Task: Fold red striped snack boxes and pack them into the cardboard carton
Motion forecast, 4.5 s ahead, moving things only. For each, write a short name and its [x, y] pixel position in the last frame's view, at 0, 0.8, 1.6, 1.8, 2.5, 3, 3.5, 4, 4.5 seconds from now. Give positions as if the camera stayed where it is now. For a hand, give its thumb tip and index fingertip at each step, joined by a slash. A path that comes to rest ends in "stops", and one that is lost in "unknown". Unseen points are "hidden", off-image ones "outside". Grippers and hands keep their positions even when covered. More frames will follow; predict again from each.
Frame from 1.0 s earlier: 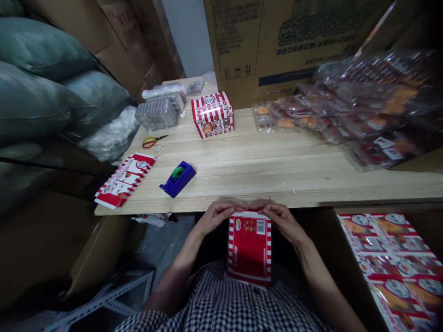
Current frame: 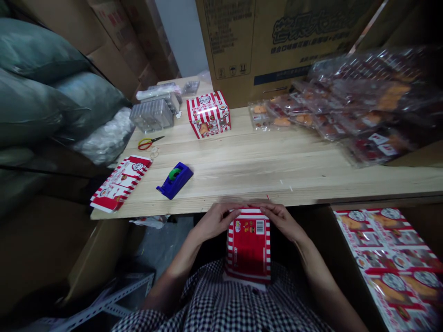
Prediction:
red striped snack box: [248, 245] [247, 244] [249, 247] [249, 249] [250, 248] [253, 253] [251, 248] [252, 247] [246, 239]
left hand: [240, 213]/[249, 206] [241, 208]/[246, 204] [242, 224]/[251, 208] [239, 225]/[248, 214] [236, 229]/[245, 223] [241, 234]/[250, 228] [239, 227]/[247, 225] [240, 225]/[245, 218] [234, 216]/[237, 207]
right hand: [261, 209]/[252, 205] [254, 207]/[255, 211] [265, 216]/[255, 210] [262, 216]/[255, 215] [269, 226]/[260, 216] [275, 238]/[261, 222] [269, 229]/[261, 219] [269, 228]/[259, 223] [258, 215]/[251, 208]

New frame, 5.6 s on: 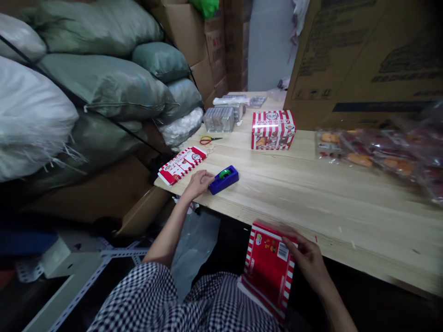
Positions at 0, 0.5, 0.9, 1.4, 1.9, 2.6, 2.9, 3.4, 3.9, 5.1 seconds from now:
red striped snack box: [269, 267] [271, 265] [278, 258] [293, 214] [290, 212] [276, 211] [277, 201] [281, 195] [276, 196] [279, 224]
clear plastic snack packet: [328, 145] [328, 145] [328, 145] [328, 145] [328, 145] [328, 145] [327, 144] [324, 144] [263, 153] [228, 217]
left hand: [216, 180]/[213, 179] [210, 179]/[211, 182] [207, 187]/[205, 190] [288, 209]/[271, 181] [291, 204]/[274, 183] [267, 196]/[269, 193] [263, 191]/[264, 186] [278, 185]/[275, 170] [261, 164]/[258, 160] [219, 209]/[215, 200]
right hand: [284, 240]/[278, 231] [290, 246]/[288, 238] [309, 243]/[309, 235] [302, 232]/[298, 222] [301, 224]/[293, 203] [315, 208]/[309, 204] [313, 159]/[318, 155] [325, 152]/[323, 154] [282, 183]/[279, 169] [272, 245]/[257, 205]

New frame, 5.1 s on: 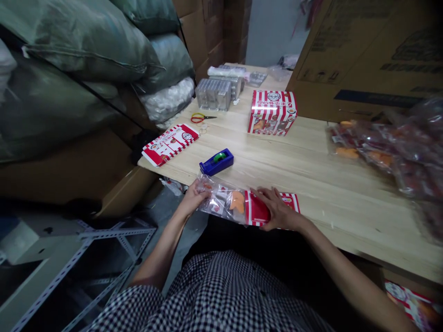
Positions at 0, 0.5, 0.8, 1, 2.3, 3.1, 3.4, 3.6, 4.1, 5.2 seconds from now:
red striped snack box: [271, 208] [272, 206] [271, 205] [271, 205] [275, 196] [312, 201] [303, 200] [287, 229] [270, 247] [270, 251]
clear plastic snack packet: [223, 201] [226, 197] [224, 194] [226, 197] [269, 177] [341, 204] [338, 204] [324, 225] [291, 233] hidden
left hand: [214, 193]/[210, 183] [214, 189]/[211, 176] [213, 189]/[210, 175] [213, 190]/[210, 178] [261, 188]/[268, 176] [298, 202]/[302, 176] [287, 186]/[292, 189] [275, 204]/[279, 207] [265, 219]/[269, 218] [261, 225]/[269, 223]
right hand: [263, 227]/[252, 190] [261, 223]/[252, 190] [262, 223]/[251, 189] [260, 222]/[251, 187] [258, 207]/[284, 175] [339, 201]/[329, 189] [325, 198]/[321, 200] [317, 217]/[313, 213] [292, 233]/[289, 226] [295, 240]/[286, 235]

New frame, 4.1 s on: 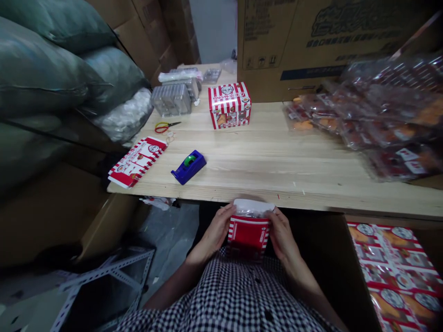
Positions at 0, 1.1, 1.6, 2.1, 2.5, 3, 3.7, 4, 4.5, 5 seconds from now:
left hand: [238, 207]/[244, 205] [237, 214]/[246, 209] [239, 211]/[244, 206] [243, 209]/[249, 204] [245, 205]/[248, 203] [238, 209]/[245, 206] [237, 215]/[245, 208] [241, 213]/[248, 205] [251, 217]/[259, 210] [249, 214]/[257, 209]
right hand: [266, 212]/[263, 206] [270, 218]/[262, 215] [262, 217]/[256, 210] [262, 213]/[256, 208] [261, 207]/[255, 205] [260, 217]/[252, 208] [262, 222]/[252, 209] [264, 220]/[256, 206] [264, 220]/[258, 204] [267, 222]/[263, 211]

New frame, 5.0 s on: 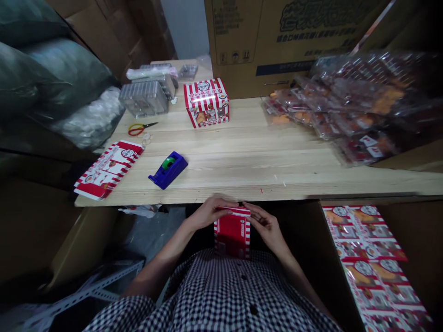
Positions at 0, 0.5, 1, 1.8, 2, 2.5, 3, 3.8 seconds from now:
red striped snack box: [232, 232] [234, 233] [234, 234] [234, 233] [233, 234] [232, 196] [233, 190] [234, 189]
left hand: [233, 213]/[240, 207] [229, 213]/[232, 208] [149, 176]/[150, 176] [147, 178]/[151, 179] [149, 185]/[150, 189] [173, 189]/[174, 187] [227, 185]/[207, 164] [225, 185]/[223, 177]
right hand: [250, 219]/[246, 208] [244, 215]/[236, 209] [245, 216]/[246, 212] [243, 217]/[240, 212] [241, 217]/[239, 212] [248, 201]/[246, 196] [241, 196]/[238, 182] [256, 194]/[244, 177]

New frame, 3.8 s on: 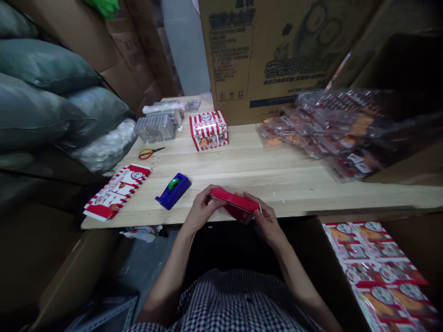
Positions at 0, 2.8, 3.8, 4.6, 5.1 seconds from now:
red striped snack box: [118, 191] [125, 163] [251, 218] [249, 228] [257, 227]
left hand: [227, 201]/[225, 195] [110, 184]/[98, 176] [245, 230]/[235, 210] [239, 223]/[224, 202] [255, 231]/[248, 212]
right hand: [254, 209]/[244, 194] [277, 221]/[274, 211] [257, 211]/[262, 201] [255, 215]/[253, 209] [252, 215]/[252, 210]

